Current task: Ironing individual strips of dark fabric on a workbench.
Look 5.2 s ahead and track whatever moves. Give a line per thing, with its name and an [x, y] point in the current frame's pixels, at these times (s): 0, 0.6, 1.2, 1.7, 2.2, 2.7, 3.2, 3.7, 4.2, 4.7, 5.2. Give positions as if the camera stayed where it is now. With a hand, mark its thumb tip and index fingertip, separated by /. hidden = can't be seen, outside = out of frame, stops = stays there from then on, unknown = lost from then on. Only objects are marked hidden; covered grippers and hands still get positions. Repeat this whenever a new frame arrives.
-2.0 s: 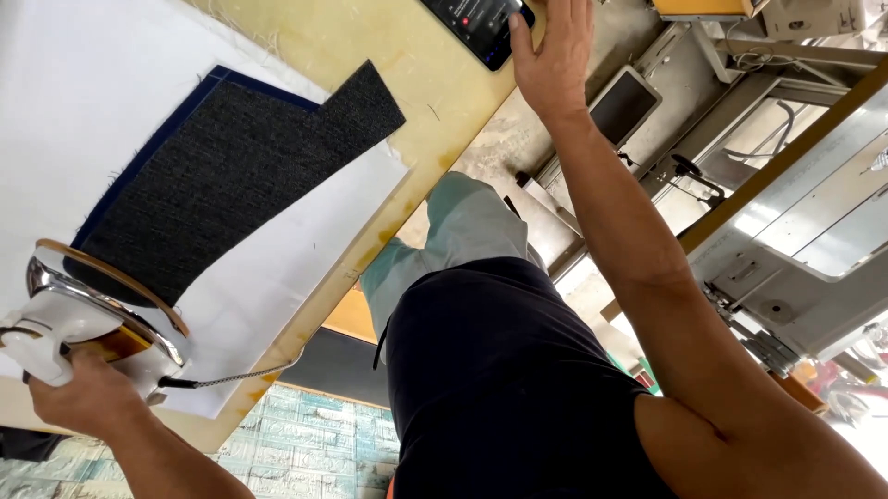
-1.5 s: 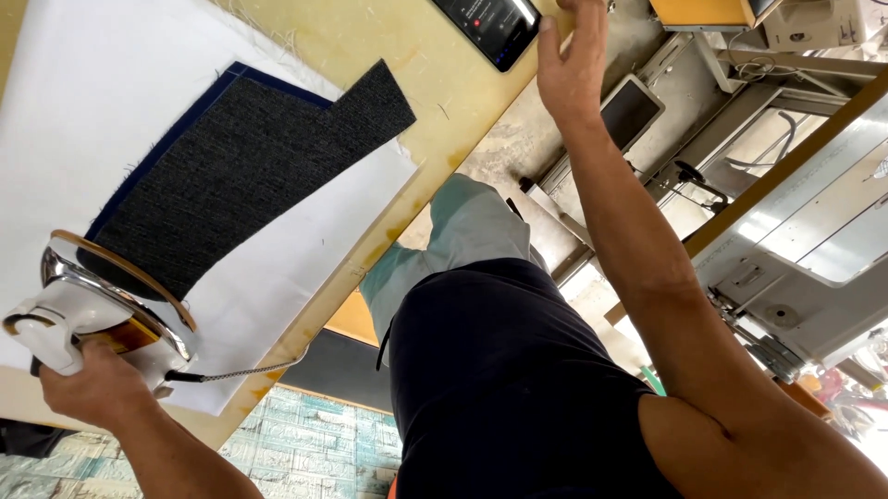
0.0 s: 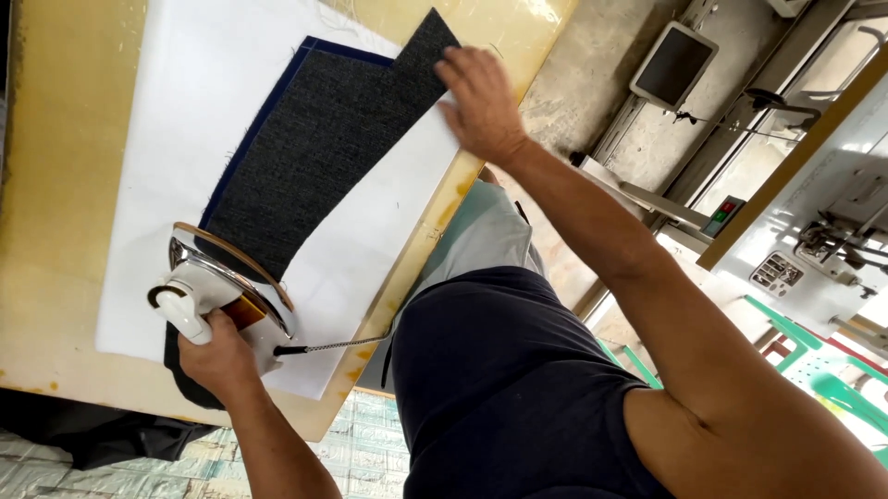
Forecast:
right hand: [435, 101]/[437, 62] [393, 134]/[382, 87] [388, 129]/[378, 82] [404, 126]/[400, 76] [551, 6]/outside outside [510, 62]/[520, 32] [378, 139]/[371, 91] [378, 139]/[370, 91] [378, 140]/[371, 93] outside

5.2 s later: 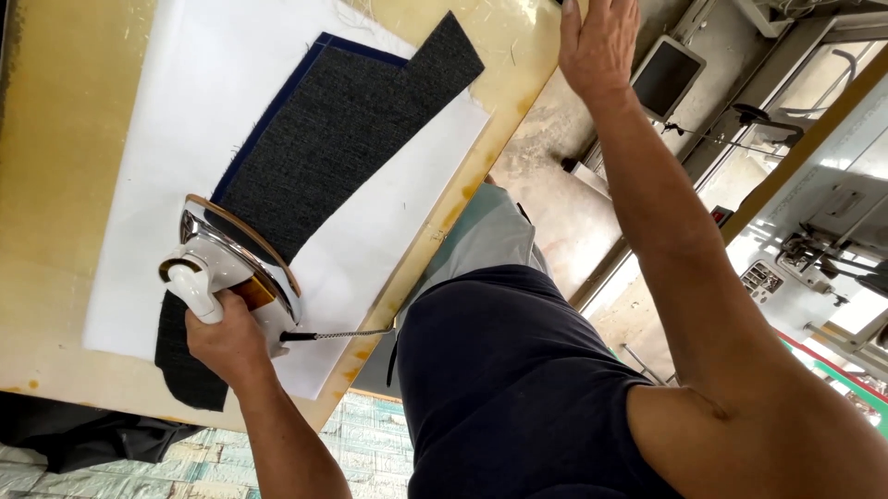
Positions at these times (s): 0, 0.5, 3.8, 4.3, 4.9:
white and chrome clothes iron: [233, 270] [232, 270] [247, 227] [252, 220] [256, 213]
left hand: [221, 297]/[226, 311] [220, 297]/[225, 312] [247, 248]/[248, 260] [253, 242]/[252, 254] [257, 235]/[258, 248]
right hand: outside [564, 13]/outside [405, 105]/[413, 73] stops

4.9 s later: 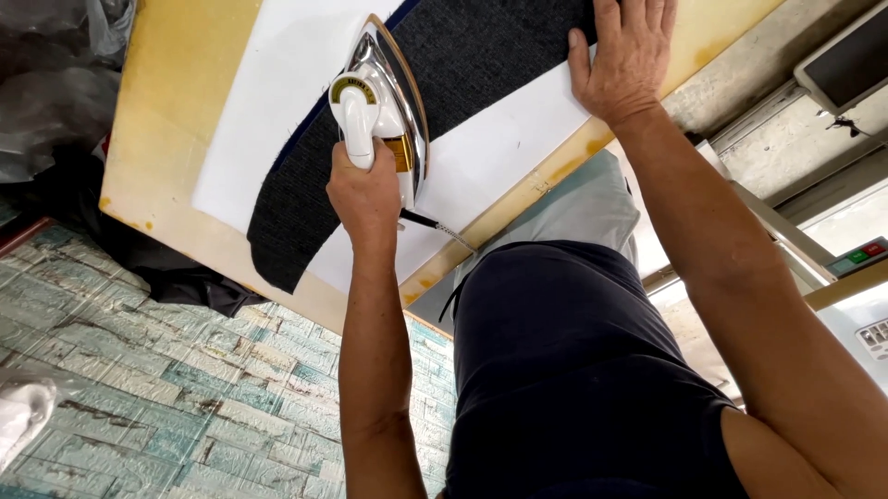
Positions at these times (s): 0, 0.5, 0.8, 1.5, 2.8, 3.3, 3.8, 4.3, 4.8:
white and chrome clothes iron: [382, 119] [386, 114] [388, 111] [388, 109] [407, 97] [415, 90] [431, 80] [440, 75] [454, 67]
left hand: [378, 143]/[375, 157] [382, 139]/[377, 152] [385, 134]/[381, 152] [392, 126]/[382, 133] [406, 117]/[397, 130] [414, 112]/[405, 124] [429, 102]/[422, 116] [441, 100]/[428, 105] [462, 93]/[453, 102]
right hand: [574, 28]/outside [572, 30]/outside [573, 28]/outside [575, 27]/outside [556, 51]/outside [557, 51]/outside [586, 41]/outside [603, 36]/outside [611, 31]/outside

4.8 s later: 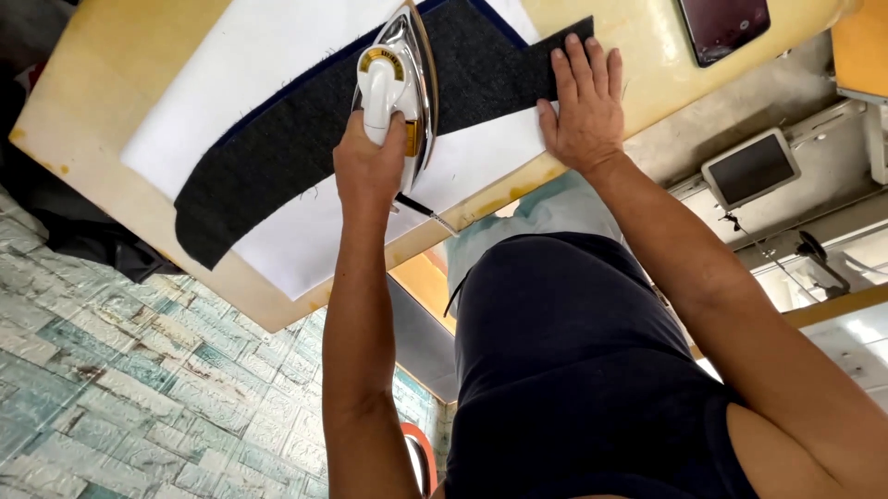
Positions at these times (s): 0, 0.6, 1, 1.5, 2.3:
white and chrome clothes iron: [397, 94] [414, 92] [426, 89] [438, 80] [434, 102]
left hand: [399, 118]/[393, 123] [418, 114]/[407, 124] [429, 110]/[418, 117] [444, 101]/[433, 113] [457, 100]/[440, 93]

